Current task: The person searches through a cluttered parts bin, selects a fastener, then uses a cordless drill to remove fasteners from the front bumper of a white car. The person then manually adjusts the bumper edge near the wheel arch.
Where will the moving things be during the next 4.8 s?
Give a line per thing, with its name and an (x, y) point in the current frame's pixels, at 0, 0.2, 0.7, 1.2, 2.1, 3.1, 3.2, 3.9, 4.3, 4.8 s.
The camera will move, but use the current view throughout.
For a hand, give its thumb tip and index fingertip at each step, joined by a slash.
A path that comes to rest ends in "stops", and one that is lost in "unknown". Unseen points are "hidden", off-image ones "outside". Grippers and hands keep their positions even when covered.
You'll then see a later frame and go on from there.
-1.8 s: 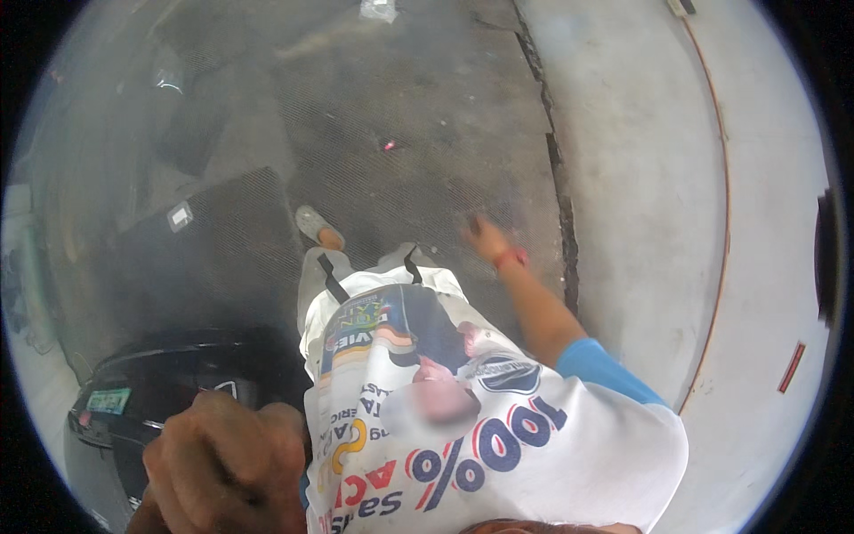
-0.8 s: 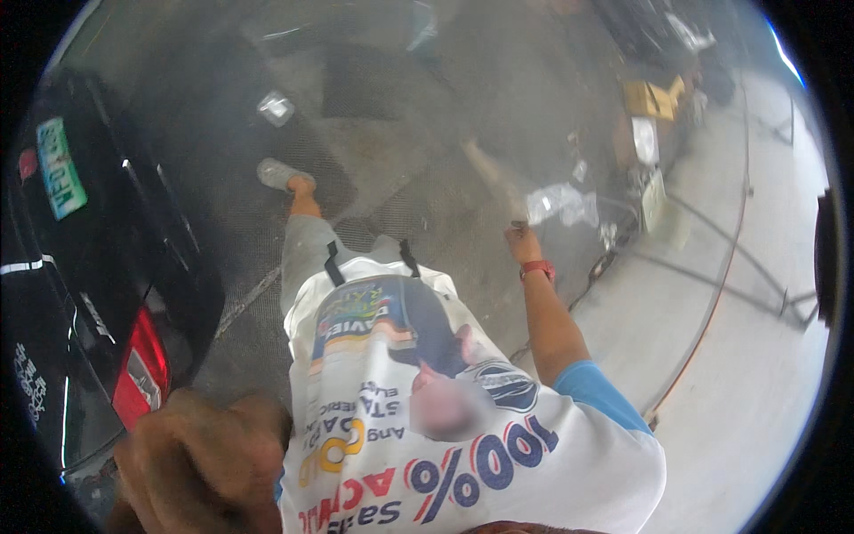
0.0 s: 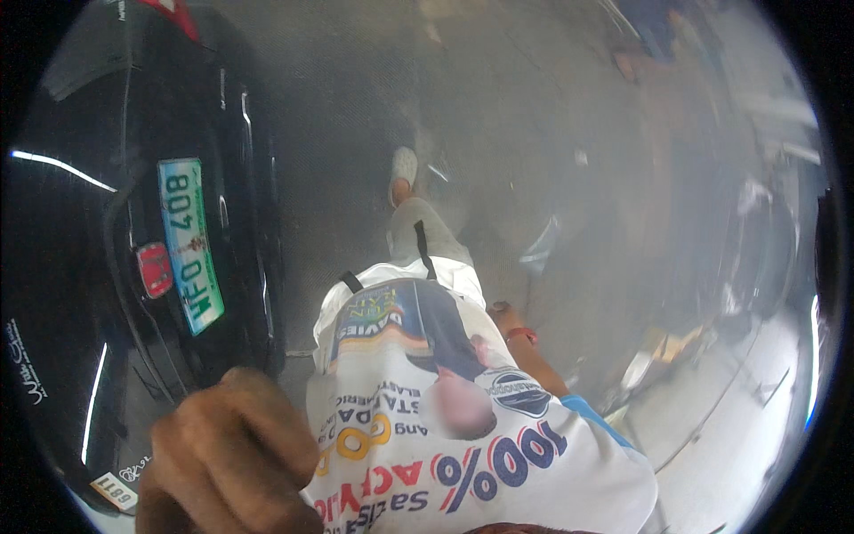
right hand: (487, 310)/(494, 304) (513, 203)/(519, 198) (475, 15)/(493, 18) outside outside unknown

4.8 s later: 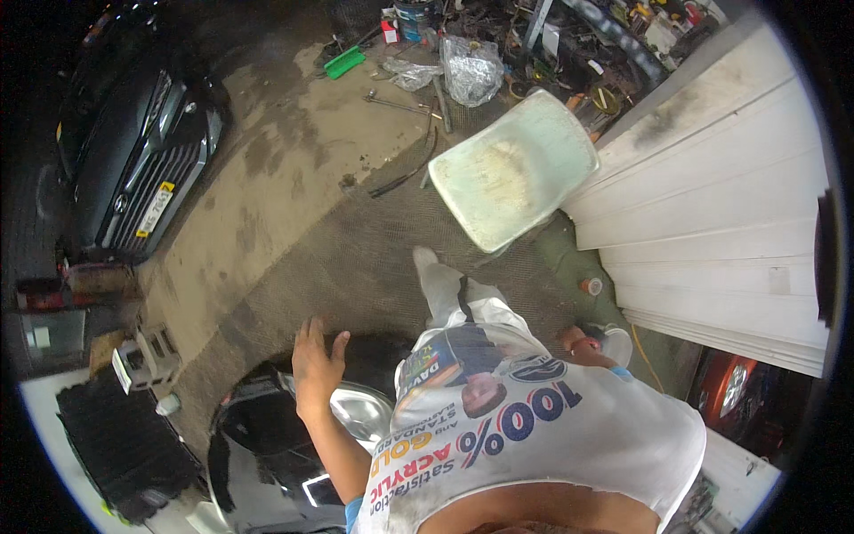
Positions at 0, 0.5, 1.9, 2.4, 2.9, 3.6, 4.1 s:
left hand: (346, 334)/(327, 313) (294, 171)/(290, 158) unknown
right hand: (555, 341)/(562, 339) (423, 121)/(436, 115) (453, 43)/(462, 50) (387, 72)/(390, 81) outside outside/(453, 7) (427, 4)/(432, 14)

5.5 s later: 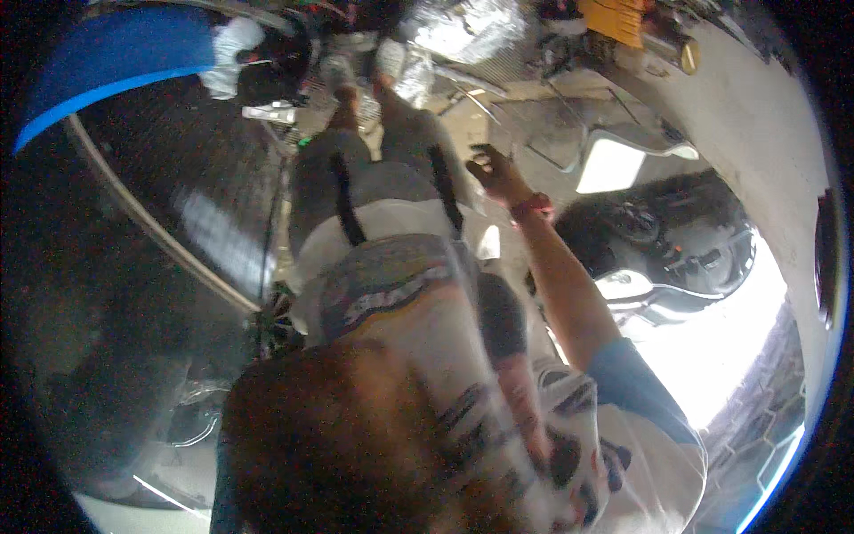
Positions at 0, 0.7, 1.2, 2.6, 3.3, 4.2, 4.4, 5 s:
right hand: (465, 164)/(471, 149) (510, 4)/outside unknown

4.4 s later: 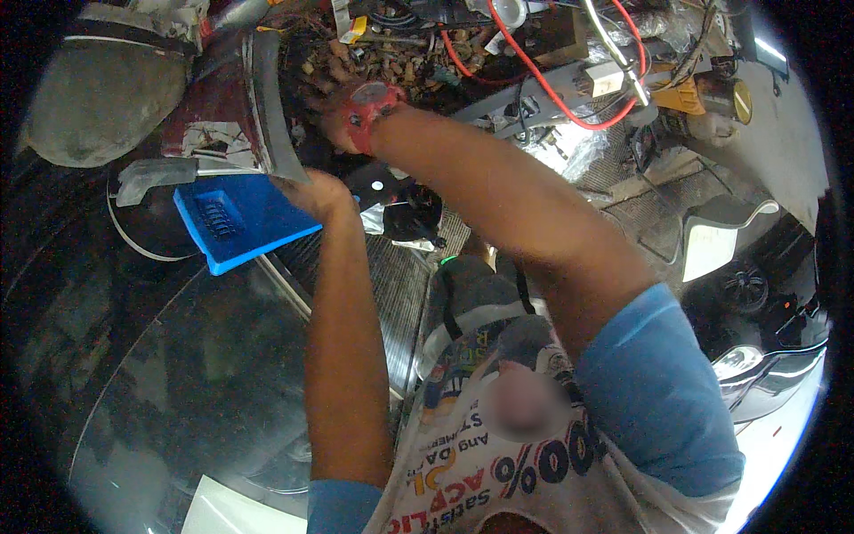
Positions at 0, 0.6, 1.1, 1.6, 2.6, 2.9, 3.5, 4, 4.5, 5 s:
small yellow box: (351, 24) (351, 24) (351, 24) (351, 24) (351, 24) (351, 24) (351, 24) (351, 24) (347, 23) (302, 39)
left hand: (301, 163)/(284, 161) (318, 161)/(279, 163) (309, 171)/(281, 171) (302, 163)/(288, 164) (316, 161)/(298, 159) (317, 165)/(300, 166) (303, 163)/(295, 168) (302, 157)/(292, 162) (292, 158)/(290, 157) (303, 145)/(300, 148)
right hand: (324, 109)/(316, 100) (406, 135)/(401, 112) (463, 173)/(467, 149) (442, 210)/(439, 190) (445, 204)/(442, 181) (371, 152)/(379, 106) (371, 108)/(389, 60) (348, 122)/(379, 107) (310, 107)/(367, 55) (293, 129)/(313, 104)

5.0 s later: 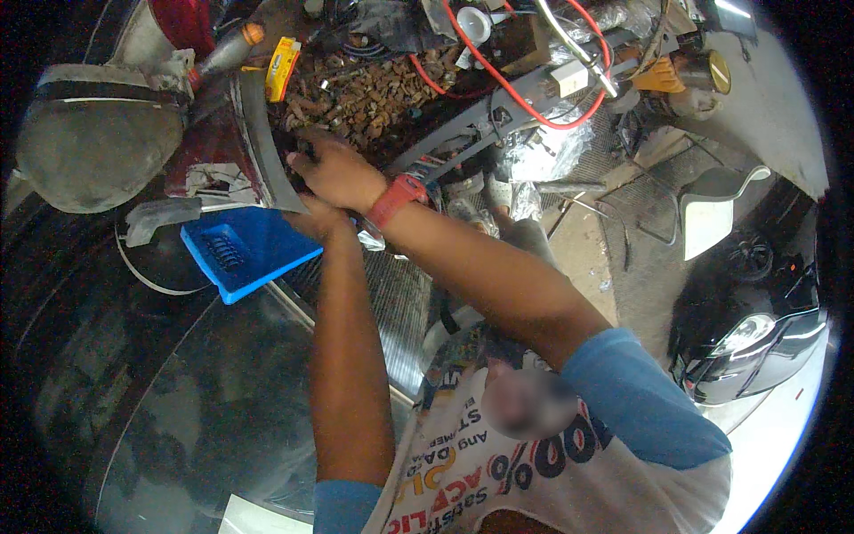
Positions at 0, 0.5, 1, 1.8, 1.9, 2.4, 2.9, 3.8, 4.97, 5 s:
right hand: (286, 161)/(303, 134) (327, 92)/(348, 66) (389, 35)/(359, 21) (387, 123)/(361, 104) (386, 115)/(365, 91) (350, 133)/(330, 91) (356, 179)/(338, 152) (320, 177)/(302, 136) (356, 168)/(337, 132) (357, 165)/(340, 130)

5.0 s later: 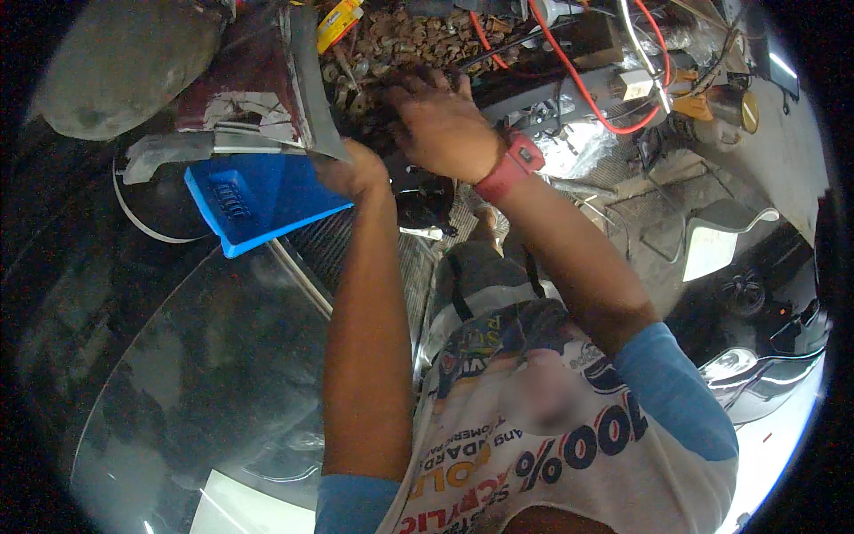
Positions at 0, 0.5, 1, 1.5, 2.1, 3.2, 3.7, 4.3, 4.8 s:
right hand: (399, 125)/(388, 86) (377, 76)/(365, 42) (366, 109)/(353, 77) (336, 86)/(338, 40) (392, 76)/(394, 30) unknown

